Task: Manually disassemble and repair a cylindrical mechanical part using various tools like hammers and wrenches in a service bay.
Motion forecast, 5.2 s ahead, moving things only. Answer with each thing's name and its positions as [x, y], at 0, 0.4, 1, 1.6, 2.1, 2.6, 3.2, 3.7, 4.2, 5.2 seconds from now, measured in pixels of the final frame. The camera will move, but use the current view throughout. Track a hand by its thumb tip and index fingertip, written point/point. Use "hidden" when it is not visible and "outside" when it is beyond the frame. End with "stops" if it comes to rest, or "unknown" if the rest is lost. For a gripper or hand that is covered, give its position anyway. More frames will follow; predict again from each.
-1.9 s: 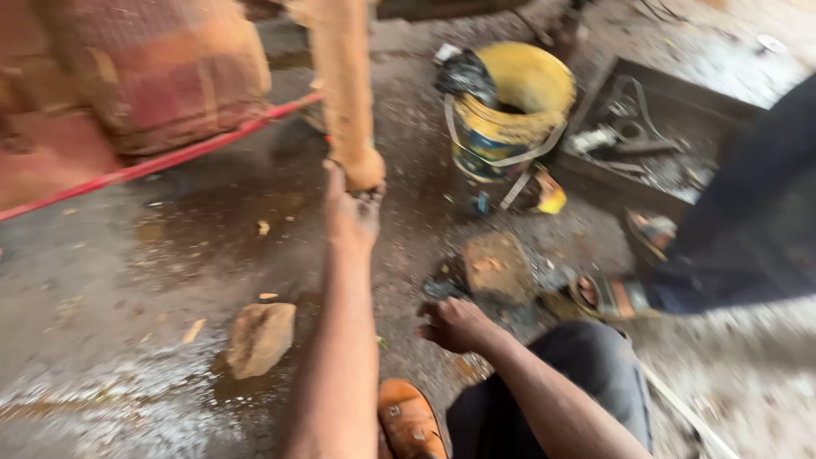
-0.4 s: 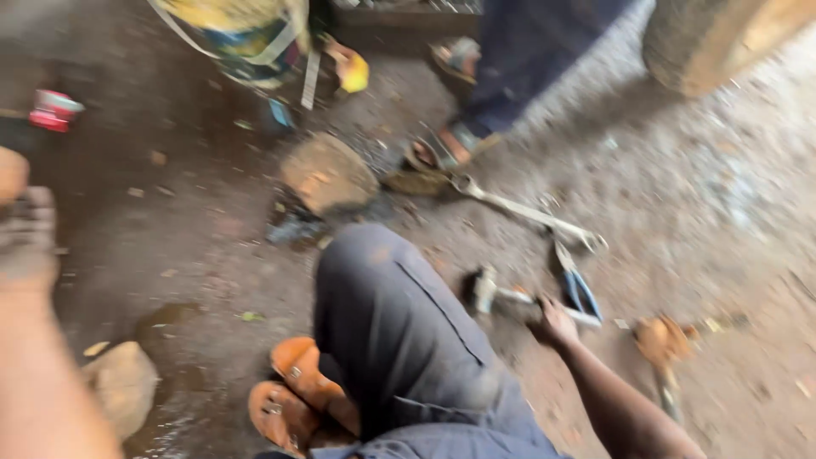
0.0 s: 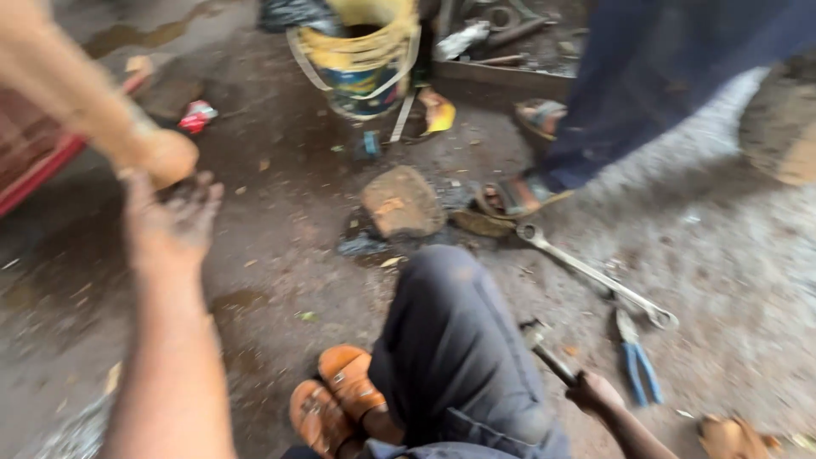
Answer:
hammer with steel head: [556, 363] [569, 366] [590, 370] [602, 379] [595, 393] [579, 380] hidden hidden hidden hidden
left hand: [129, 173]/[169, 167] [109, 182]/[136, 160] [125, 183]/[159, 162] [116, 176]/[141, 155] [120, 175]/[146, 162] [120, 175]/[148, 164] [135, 173]/[161, 161] [133, 171]/[154, 167] [121, 167]/[150, 163] [130, 162]/[156, 163]
right hand: [567, 391]/[575, 384] [578, 365]/[580, 362] [608, 393]/[608, 376] [613, 403]/[612, 382] [602, 415]/[603, 397] [591, 410]/[597, 410] [511, 193]/[516, 177] [535, 231]/[529, 225] [544, 251]/[533, 251] [607, 136]/[600, 157]

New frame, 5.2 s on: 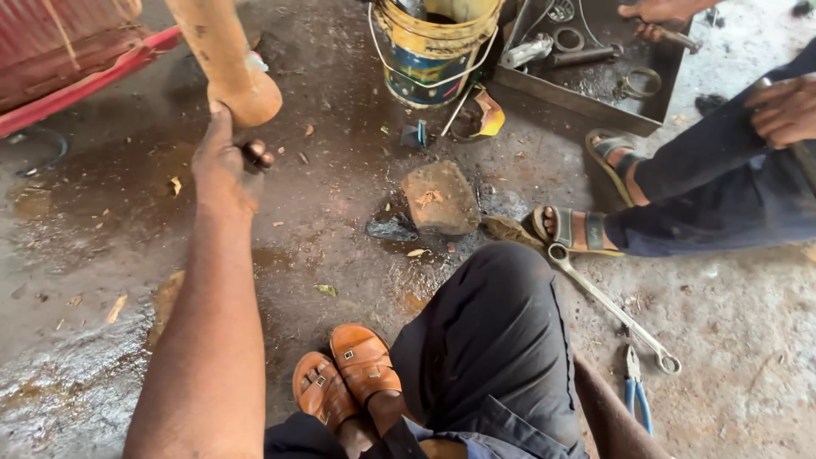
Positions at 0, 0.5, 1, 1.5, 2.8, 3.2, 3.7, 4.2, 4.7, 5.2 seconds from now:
metal punch rod: [666, 33] [666, 33] [666, 33] [666, 33] [666, 33] [666, 33] [522, 92] [355, 149] [294, 215] [265, 145]
left hand: [216, 103]/[237, 110] [222, 102]/[241, 108] [230, 109]/[251, 113] [209, 88]/[245, 80] [200, 115]/[234, 102] [198, 119]/[230, 110] [203, 118]/[232, 117] [211, 108]/[236, 114] [229, 105]/[241, 114] [245, 104]/[258, 120]
right hand: [658, 194]/[643, 211] [656, 150]/[647, 177] unknown

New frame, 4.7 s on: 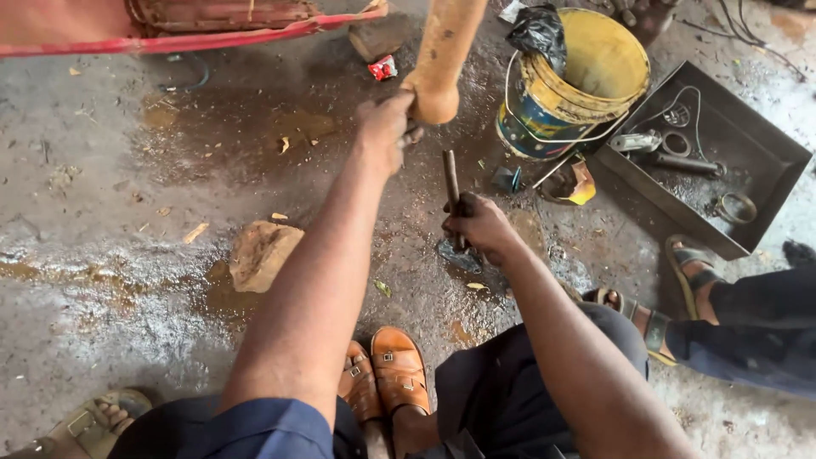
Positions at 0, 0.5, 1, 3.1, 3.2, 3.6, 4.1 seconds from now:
hammer with steel head: hidden hidden hidden outside outside outside [647, 257]
metal punch rod: [453, 198] [448, 142] hidden hidden hidden hidden hidden
right hand: [448, 224]/[448, 212] [445, 162]/[439, 151] [443, 112]/[437, 104] [555, 436]/[570, 422] outside outside [643, 227]/[640, 222]

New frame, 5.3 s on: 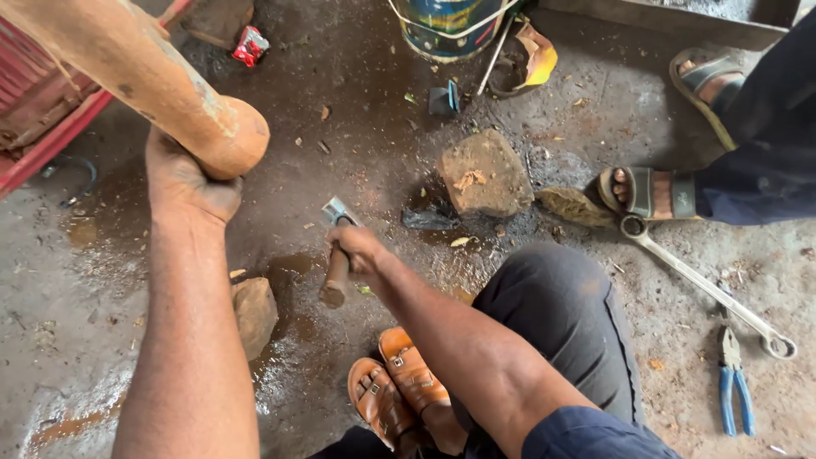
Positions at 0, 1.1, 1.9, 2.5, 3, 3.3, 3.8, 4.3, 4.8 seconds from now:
hammer with steel head: [339, 252] [343, 252] [351, 266] [352, 275] [354, 271] [345, 264] [315, 209] [303, 210] [302, 214]
left hand: [175, 98]/[190, 91] [183, 92]/[199, 83] [173, 79]/[222, 86] [164, 87]/[226, 96] [180, 94]/[193, 82] [188, 89]/[216, 84] [175, 85]/[207, 82] [169, 96]/[205, 92] [174, 97]/[200, 94]
right hand: [326, 233]/[342, 221] [328, 232]/[333, 231] [338, 251]/[341, 249] [339, 260]/[349, 257] [339, 259]/[348, 256] [327, 249]/[337, 241] [296, 187]/[299, 188] [287, 171]/[282, 180] [277, 187]/[281, 190]

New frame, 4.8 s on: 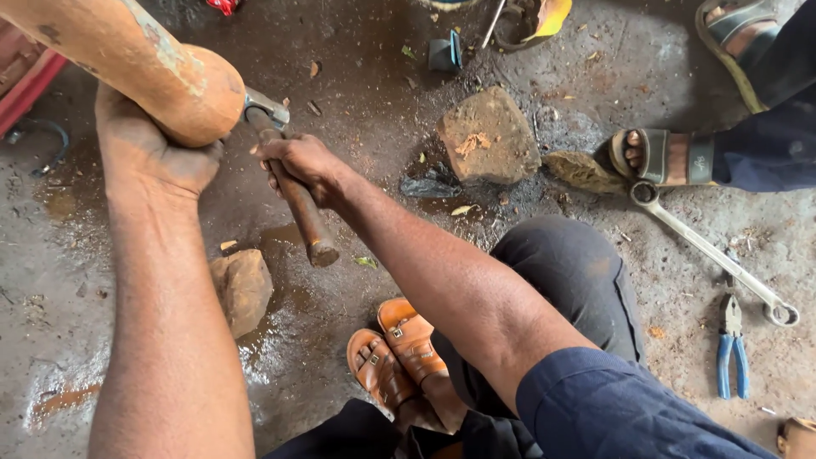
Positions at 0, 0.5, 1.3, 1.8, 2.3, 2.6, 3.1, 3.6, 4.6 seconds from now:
hammer with steel head: [288, 181] [291, 176] [315, 197] [319, 194] [310, 195] [294, 184] [297, 181] [304, 178] [306, 178]
metal punch rod: hidden hidden hidden hidden hidden [236, 109] [239, 109] [242, 110] [252, 117]
left hand: [118, 46]/[148, 41] [119, 49]/[159, 51] [122, 34]/[150, 25] [113, 29]/[140, 19] [123, 34]/[154, 23] [122, 34]/[167, 30] [123, 40]/[171, 40] [110, 36]/[178, 44] [132, 50]/[180, 39]
right hand: [257, 152]/[262, 155] [256, 144]/[262, 142] [296, 172]/[306, 164] [301, 170]/[303, 163] [289, 172]/[291, 170] [265, 158]/[267, 158] [263, 150]/[263, 152] [278, 158]/[279, 157] [264, 144]/[272, 122]

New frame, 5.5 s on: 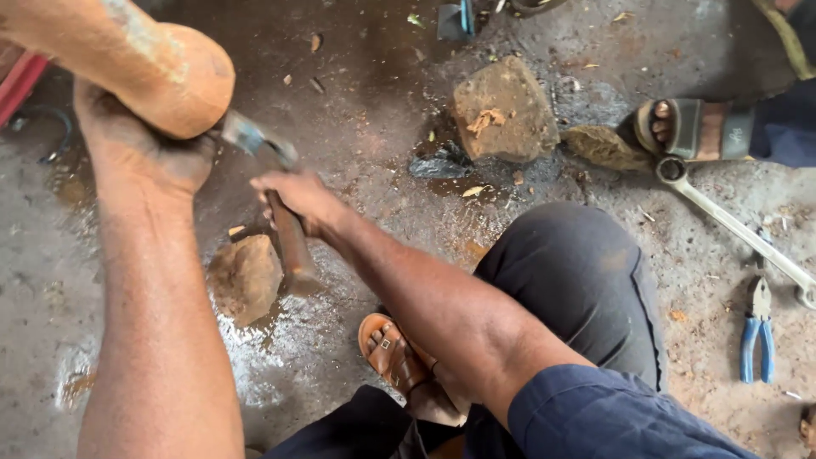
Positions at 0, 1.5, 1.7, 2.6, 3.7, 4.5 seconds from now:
hammer with steel head: [282, 210] [363, 224] [366, 224] [379, 238] [392, 239] [389, 243]
metal punch rod: [214, 130] [151, 153] [145, 151] [167, 123] [158, 146] [185, 120]
left hand: [92, 46]/[132, 35] [129, 120]/[170, 102] [121, 123]/[159, 100] [129, 95]/[161, 74] [136, 119]/[158, 103] [133, 116]/[169, 68]
right hand: [255, 187]/[271, 173] [348, 208]/[356, 205] [352, 206]/[359, 204] [363, 226]/[369, 225] [372, 227]/[379, 225] [372, 231]/[379, 232]

